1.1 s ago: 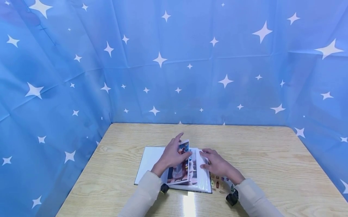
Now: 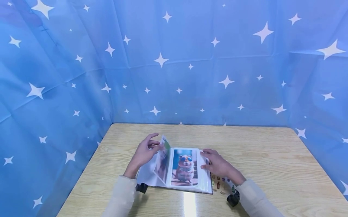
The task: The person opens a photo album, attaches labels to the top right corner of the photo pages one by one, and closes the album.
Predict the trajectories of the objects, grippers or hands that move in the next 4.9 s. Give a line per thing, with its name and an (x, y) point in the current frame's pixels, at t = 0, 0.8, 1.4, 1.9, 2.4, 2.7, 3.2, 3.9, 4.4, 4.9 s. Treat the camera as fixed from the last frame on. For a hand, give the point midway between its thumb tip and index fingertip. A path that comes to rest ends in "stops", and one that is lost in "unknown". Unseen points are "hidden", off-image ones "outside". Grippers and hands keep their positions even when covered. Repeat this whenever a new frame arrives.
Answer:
photo album page: (163, 161) (155, 162) (154, 165) stops
left hand: (164, 140) (153, 145) (151, 149) (151, 151) (151, 151) (149, 150) (148, 149) (154, 146) (168, 148) (185, 151)
right hand: (206, 159) (206, 159) (216, 161) (220, 165) (221, 168) (223, 168) (225, 167) (225, 166) (225, 164) (225, 161)

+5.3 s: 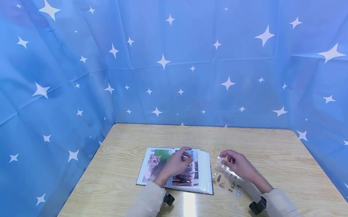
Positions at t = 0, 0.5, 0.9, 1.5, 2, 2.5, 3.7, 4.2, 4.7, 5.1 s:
clear sticker sheet: (227, 177) (226, 174) (222, 173) (217, 175) (214, 175) (213, 176) (212, 178) (214, 178) (221, 178) (225, 179)
small sticker label: hidden hidden hidden hidden (211, 160) (212, 159) (214, 161) (217, 159) stops
left hand: (197, 154) (211, 157) (216, 154) (215, 155) (215, 155) (214, 155) (214, 157) (212, 158) (215, 158) (219, 160)
right hand: (225, 160) (222, 158) (219, 157) (216, 158) (216, 159) (218, 160) (219, 162) (222, 160) stops

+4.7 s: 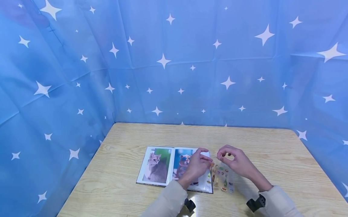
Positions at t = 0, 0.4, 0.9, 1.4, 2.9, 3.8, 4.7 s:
clear sticker sheet: (220, 177) (224, 177) (228, 179) (227, 175) stops
small sticker label: (218, 158) (218, 158) (218, 158) (218, 157) (205, 151) (193, 149) (183, 146)
left hand: (215, 157) (219, 160) (220, 161) (223, 162) (190, 154) (175, 155) (172, 162)
right hand: (223, 158) (223, 158) (224, 159) (223, 158) (210, 151) (198, 149) (187, 145)

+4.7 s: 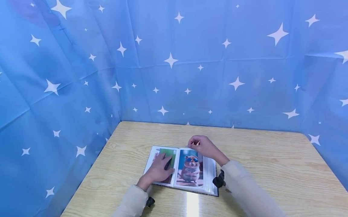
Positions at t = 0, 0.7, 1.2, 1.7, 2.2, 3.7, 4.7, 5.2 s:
small sticker label: (188, 146) (175, 150) stops
right hand: (193, 147) (181, 149) (179, 150) stops

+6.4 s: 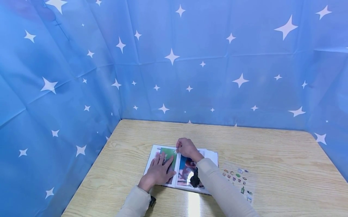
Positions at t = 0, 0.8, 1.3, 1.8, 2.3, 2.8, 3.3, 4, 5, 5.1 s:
right hand: (181, 150) (187, 144) (203, 147) (219, 151) (234, 162) (241, 170) (243, 172) (244, 172) (248, 166) (247, 165)

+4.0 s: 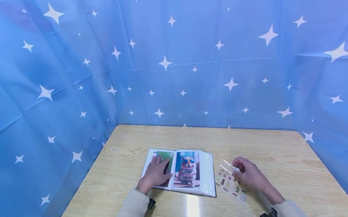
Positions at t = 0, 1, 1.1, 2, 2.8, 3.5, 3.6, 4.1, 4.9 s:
clear sticker sheet: (231, 180) (230, 178) (230, 176) (222, 160) (211, 162) (206, 169) (205, 170) (202, 173) (202, 173)
left hand: (174, 167) (183, 163) (184, 162) (197, 155) (204, 151) (209, 152) stops
right hand: (237, 171) (240, 165) (240, 163) (229, 150) (217, 153) (210, 158) stops

